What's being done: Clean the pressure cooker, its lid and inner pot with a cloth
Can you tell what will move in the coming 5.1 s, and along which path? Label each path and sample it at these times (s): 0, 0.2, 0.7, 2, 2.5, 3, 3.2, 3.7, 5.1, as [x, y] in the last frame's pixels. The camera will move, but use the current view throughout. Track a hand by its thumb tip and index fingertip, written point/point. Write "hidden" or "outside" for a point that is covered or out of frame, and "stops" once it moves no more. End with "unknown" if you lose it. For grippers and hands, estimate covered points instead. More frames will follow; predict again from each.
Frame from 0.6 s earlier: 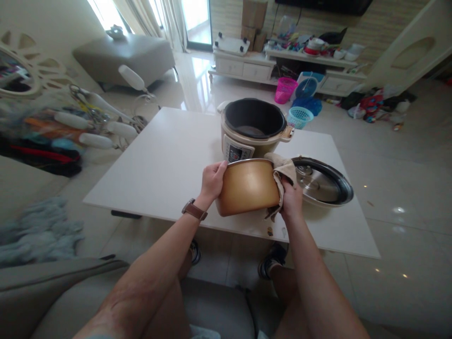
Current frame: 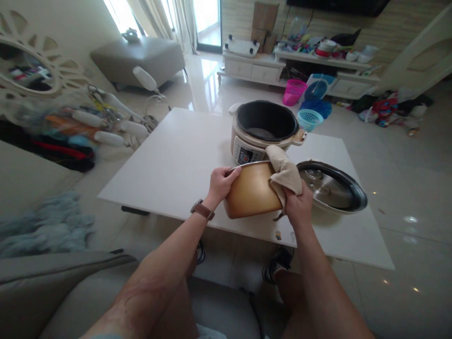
beige patterned cloth: [284, 174] [270, 174] [278, 174] [289, 177] [268, 176] [290, 175] [293, 177] [292, 178] [289, 179]
left hand: [240, 167]/[226, 181] [240, 167]/[226, 181] [236, 168]/[222, 182] [243, 170]/[227, 181] [241, 167]/[224, 181] [229, 169]/[219, 185] [227, 167]/[219, 183] [243, 167]/[229, 180] [227, 169]/[216, 185]
right hand: [280, 182]/[284, 173] [268, 195]/[268, 175] [275, 189]/[281, 172] [287, 179]/[287, 174] [267, 198]/[264, 178] [287, 180]/[287, 177] [292, 179]/[288, 178] [290, 179]/[287, 177] [288, 178]/[284, 178]

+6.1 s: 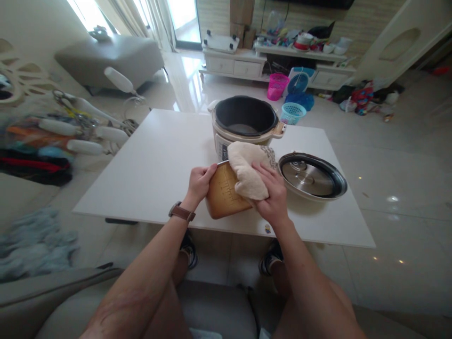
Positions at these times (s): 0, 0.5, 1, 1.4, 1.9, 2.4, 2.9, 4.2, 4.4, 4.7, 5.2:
golden inner pot: [230, 192] [230, 190] [236, 187] [241, 185] [238, 185] [231, 191] [238, 186] [230, 189] [233, 188] [237, 185] [239, 185]
beige patterned cloth: [250, 169] [251, 169] [271, 171] [276, 173] [273, 169] [249, 170] [272, 170] [250, 171] [254, 169] [268, 167] [276, 174]
left hand: [219, 164]/[204, 181] [217, 164]/[201, 181] [208, 165]/[198, 183] [211, 163]/[204, 179] [220, 163]/[206, 178] [223, 163]/[208, 179] [215, 165]/[203, 182] [221, 161]/[209, 178] [220, 161]/[208, 179] [216, 162]/[205, 180] [209, 165]/[203, 181]
right hand: [248, 190]/[247, 170] [250, 188]/[251, 169] [268, 172]/[267, 171] [274, 172]/[272, 171] [270, 172]/[270, 170] [249, 190]/[247, 170] [270, 172]/[270, 169] [249, 194]/[247, 172] [254, 187]/[254, 169] [264, 176]/[268, 168] [274, 172]/[272, 171]

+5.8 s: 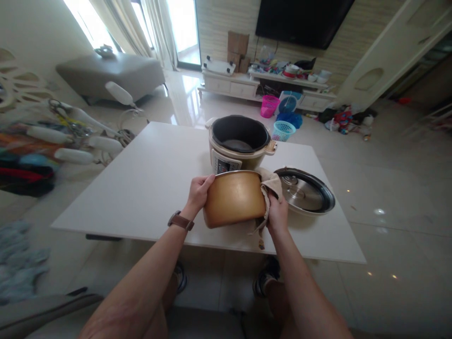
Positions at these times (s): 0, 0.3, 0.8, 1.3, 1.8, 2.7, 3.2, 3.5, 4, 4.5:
beige patterned cloth: [271, 189] [257, 181] [255, 182] [271, 185] [273, 186] [252, 185] [260, 183] [267, 184] stops
left hand: [215, 175]/[204, 190] [217, 175]/[204, 191] [215, 176]/[203, 193] [203, 175]/[201, 192] [215, 173]/[207, 187] [217, 176]/[204, 192] [208, 179]/[199, 194] [204, 179]/[199, 194] [216, 176]/[205, 191] [215, 178]/[201, 194]
right hand: [269, 188]/[267, 186] [254, 198]/[258, 182] [253, 198]/[256, 181] [268, 187]/[267, 183] [270, 188]/[269, 186] [249, 202]/[251, 184] [256, 193]/[262, 182] [264, 187]/[263, 187] stops

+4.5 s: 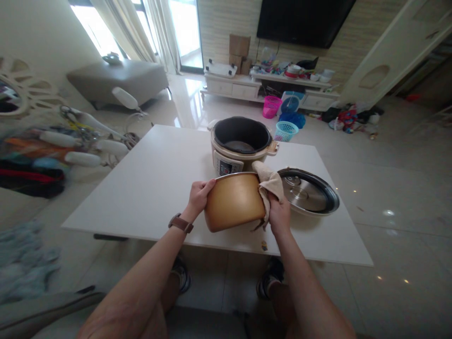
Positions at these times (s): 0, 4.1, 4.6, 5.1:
golden inner pot: [234, 202] hidden [238, 208] [186, 196]
beige patterned cloth: [270, 186] [232, 201] [280, 187] [277, 195]
right hand: [267, 189]/[266, 187] [229, 228]/[222, 205] [282, 188]/[280, 186] [289, 190]/[285, 187]

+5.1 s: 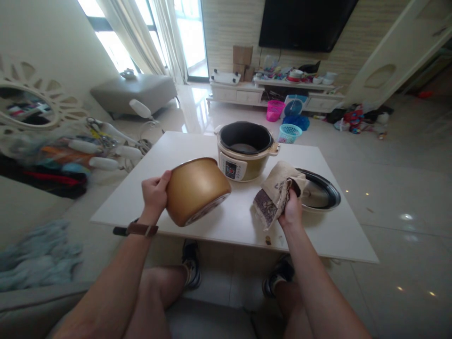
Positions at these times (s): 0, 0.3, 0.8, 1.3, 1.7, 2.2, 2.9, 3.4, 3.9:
golden inner pot: [197, 190] [169, 185] [167, 182] [166, 183] [168, 181] [171, 179] [172, 172] stops
beige patterned cloth: [278, 191] [277, 192] [280, 195] [276, 194] [276, 197] [283, 202] [301, 199] [309, 198] [318, 196]
pressure cooker body: [244, 151] [244, 151] [244, 151] [244, 151] [244, 151] [244, 151] [247, 152] [245, 154] [241, 166]
left hand: [171, 171]/[161, 192] [172, 182]/[156, 198] [179, 186]/[163, 199] [179, 187]/[165, 199] [182, 191]/[172, 201] [188, 186]/[182, 177] [236, 168]/[241, 156] [236, 168]/[236, 159] [243, 185]/[240, 176]
right hand: [290, 186]/[286, 184] [288, 186]/[285, 183] [292, 188]/[289, 186] [288, 189]/[283, 186] [290, 190]/[282, 188] [297, 194]/[290, 190] [322, 194]/[311, 187] unknown

